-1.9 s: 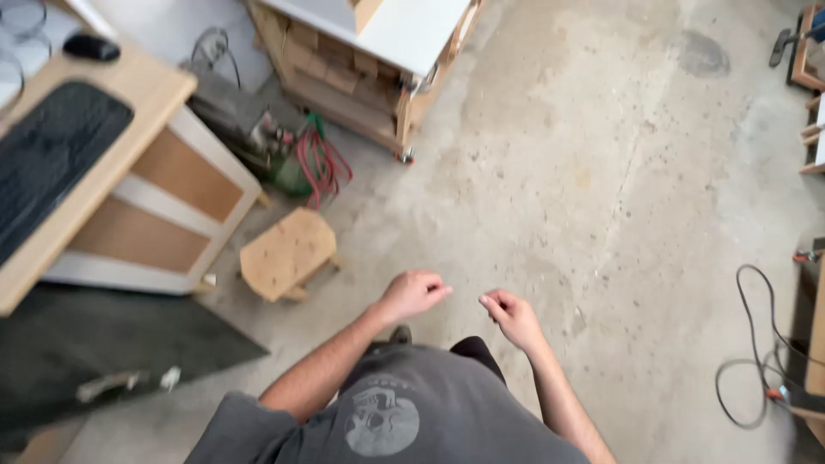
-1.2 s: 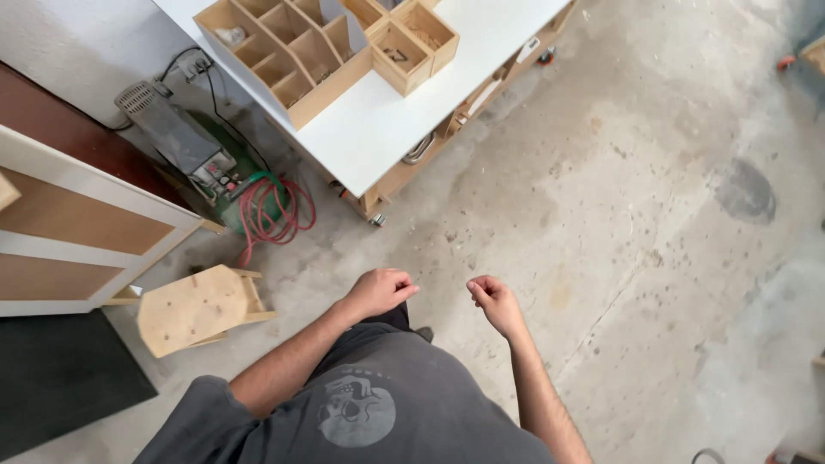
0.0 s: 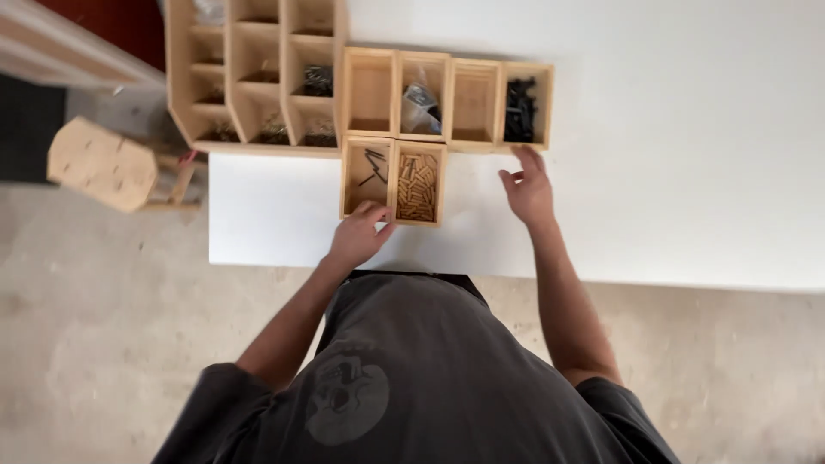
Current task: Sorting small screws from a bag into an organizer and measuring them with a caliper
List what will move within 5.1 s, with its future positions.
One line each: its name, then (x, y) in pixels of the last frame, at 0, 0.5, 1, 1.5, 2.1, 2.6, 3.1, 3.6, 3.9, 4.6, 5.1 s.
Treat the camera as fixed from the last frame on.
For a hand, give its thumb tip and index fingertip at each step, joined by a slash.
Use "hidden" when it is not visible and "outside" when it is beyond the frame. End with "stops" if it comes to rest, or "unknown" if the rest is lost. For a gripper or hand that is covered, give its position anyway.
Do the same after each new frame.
nine-compartment wooden organizer: (255, 67) (255, 67) (278, 64) (280, 126) (272, 161) stops
small clear plastic bag: (209, 10) (209, 10) (209, 10) (209, 10) (209, 10) (209, 10) (209, 10) (191, 80) (179, 128) (208, 199) (206, 215)
left hand: (394, 226)/(391, 213) (408, 226)/(403, 208) (300, 157)/(286, 147) (295, 217)/(284, 208) (274, 243)/(270, 245) (175, 180)/(169, 178) (197, 148)/(197, 144) (218, 118)/(228, 119) (140, 132)/(150, 123) (183, 199)/(187, 193) (207, 233)/(191, 219)
right hand: (506, 172)/(516, 150) (514, 163)/(523, 144) (375, 213)/(379, 206) (375, 216)/(379, 210) (335, 204)/(341, 200) (331, 208)/(342, 209) (326, 206)/(335, 212) (318, 206)/(327, 215) (301, 199)/(307, 204) (214, 189)/(210, 187) (216, 206)/(216, 207)

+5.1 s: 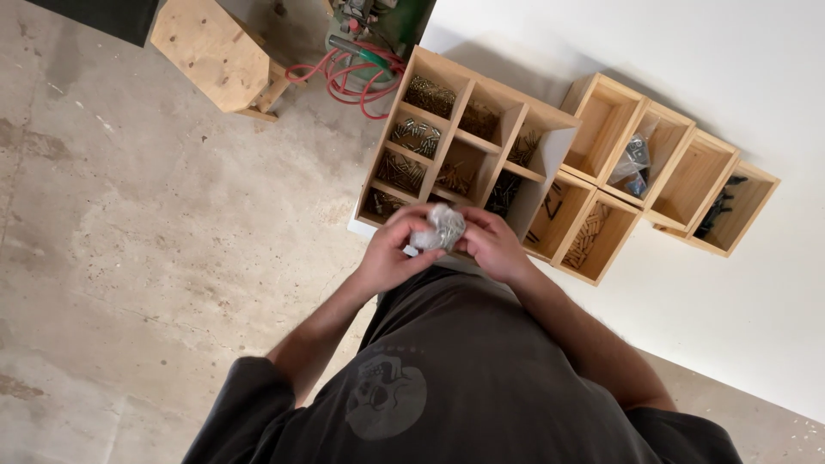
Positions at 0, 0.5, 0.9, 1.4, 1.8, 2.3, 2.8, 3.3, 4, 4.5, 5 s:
nine-compartment wooden organizer: (464, 152) (464, 152) (464, 152) (464, 152) (464, 152) (464, 152) (464, 152) (499, 99) (515, 117) stops
small clear plastic bag: (440, 228) (432, 200) (482, 241) (505, 293) (534, 321) (567, 323) (524, 331) (514, 255) (702, 333) (719, 325) (710, 318)
left hand: (444, 252)/(431, 231) (423, 203)/(416, 202) (469, 251)/(474, 247) (497, 323)/(510, 279) (444, 217)/(448, 216) (440, 216)/(443, 212) (413, 254)/(422, 259) (449, 176)/(450, 194) (659, 307)/(628, 304) (646, 280)/(645, 271) (637, 299)/(627, 296)
right hand: (448, 219)/(440, 216) (456, 210)/(446, 207) (483, 227)/(470, 221) (507, 268)/(494, 271) (526, 295)/(520, 294) (546, 293)/(541, 291) (492, 299)/(475, 283) (500, 227)/(495, 209) (651, 321)/(682, 294) (707, 311)/(708, 306) (707, 299)/(708, 295)

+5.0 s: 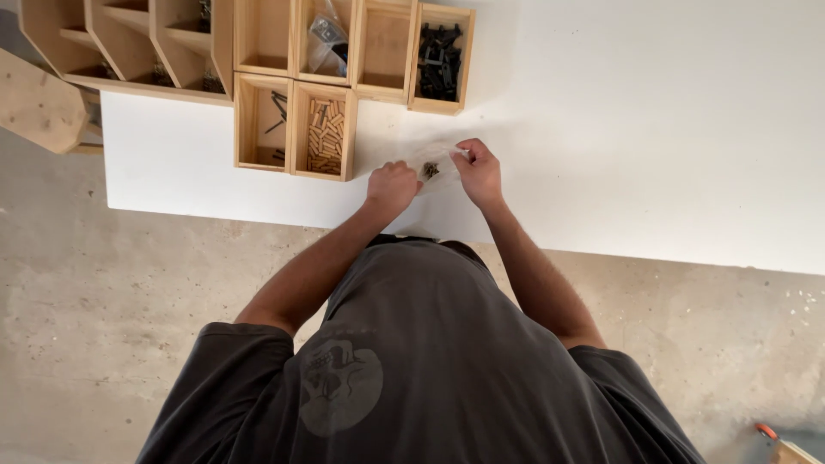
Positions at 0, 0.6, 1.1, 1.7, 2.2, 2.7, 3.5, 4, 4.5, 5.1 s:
small clear plastic bag: (436, 166) (423, 156) (448, 162) (399, 152) (374, 148) (408, 192) (433, 201) (505, 127) stops
left hand: (414, 184)/(408, 185) (424, 173)/(398, 145) (460, 178)/(453, 182) (391, 132)/(402, 128) (351, 130)/(372, 122) (401, 176)/(417, 171) (434, 179)/(432, 192) (396, 156)/(395, 151) (398, 177)/(394, 173) (401, 185)/(392, 188)
right hand: (456, 155)/(457, 150) (440, 186)/(444, 161) (439, 156)/(432, 152) (445, 139)/(435, 153) (406, 153)/(406, 139) (420, 197)/(420, 190) (436, 197)/(438, 186) (520, 171)/(537, 157) (455, 204)/(457, 196) (453, 182)/(457, 175)

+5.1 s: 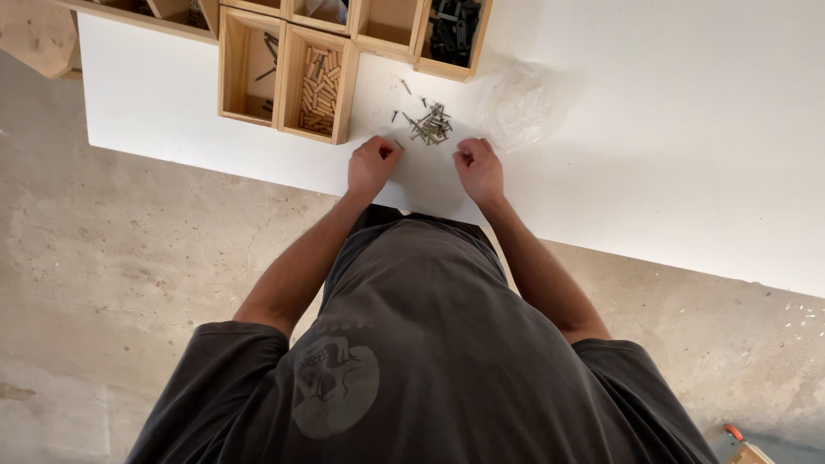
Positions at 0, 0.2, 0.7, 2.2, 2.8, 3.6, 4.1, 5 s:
left hand: (399, 153)/(389, 155) (389, 174)/(381, 174) (391, 154)/(391, 155) (391, 166)/(393, 165) (371, 168)/(380, 166) (380, 150)/(390, 144) (380, 139)/(389, 133) (371, 150)/(376, 148)
right hand: (456, 157)/(460, 149) (446, 154)/(449, 139) (441, 152)/(442, 149) (405, 162)/(403, 155) (414, 146)/(422, 140) (405, 127)/(411, 124) (402, 116)/(408, 114) (400, 125)/(400, 124)

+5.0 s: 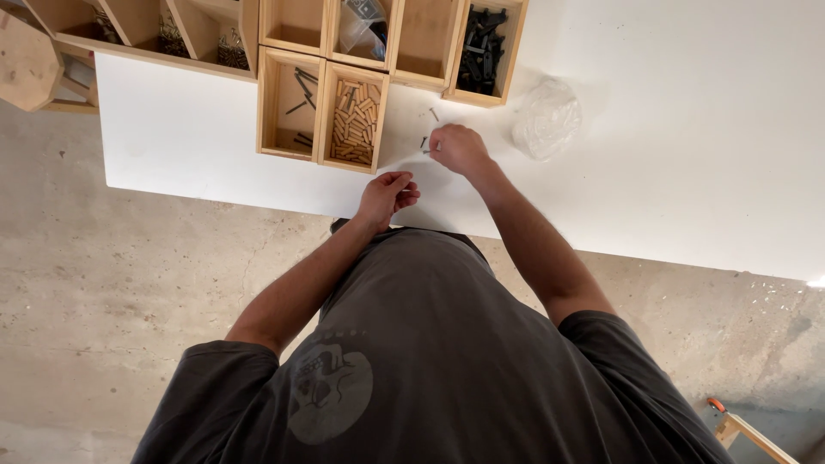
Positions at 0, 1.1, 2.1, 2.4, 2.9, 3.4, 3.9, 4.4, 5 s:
left hand: (406, 177)/(409, 174) (436, 181)/(441, 165) (434, 175)/(442, 164) (433, 175)/(441, 164) (427, 173)/(432, 162) (413, 178)/(421, 179) (426, 171)/(431, 170) (430, 115)/(428, 120) (432, 171)/(429, 177)
right hand: (433, 152)/(433, 151) (438, 181)/(441, 182) (438, 181)/(441, 183) (438, 181)/(440, 183) (451, 176)/(453, 173) (474, 163)/(476, 160) (466, 166)/(470, 164) (489, 170)/(490, 170) (472, 166)/(476, 164)

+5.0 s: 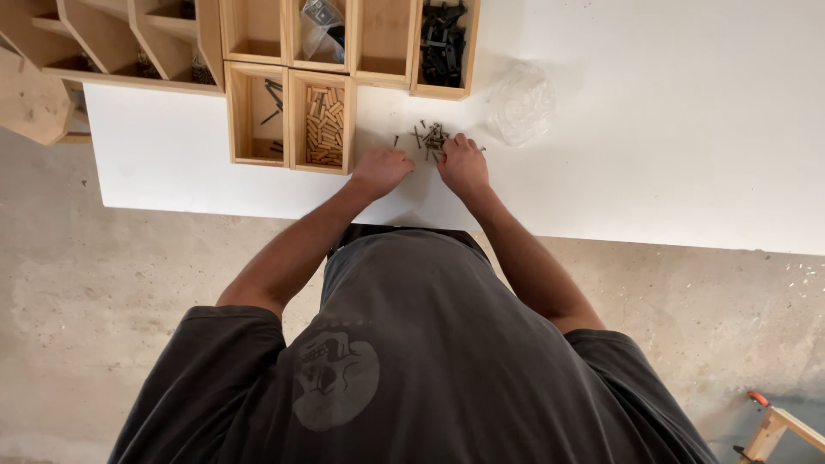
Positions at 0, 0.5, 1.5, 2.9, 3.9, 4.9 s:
left hand: (404, 165)/(402, 171) (395, 193)/(404, 180) (398, 162)/(402, 148) (391, 190)/(400, 190) (406, 154)/(410, 143) (387, 190)/(392, 195)
right hand: (445, 157)/(449, 155) (412, 191)/(415, 187) (410, 161)/(409, 148) (423, 168)/(430, 165) (412, 162)/(414, 162) (455, 147)/(452, 142)

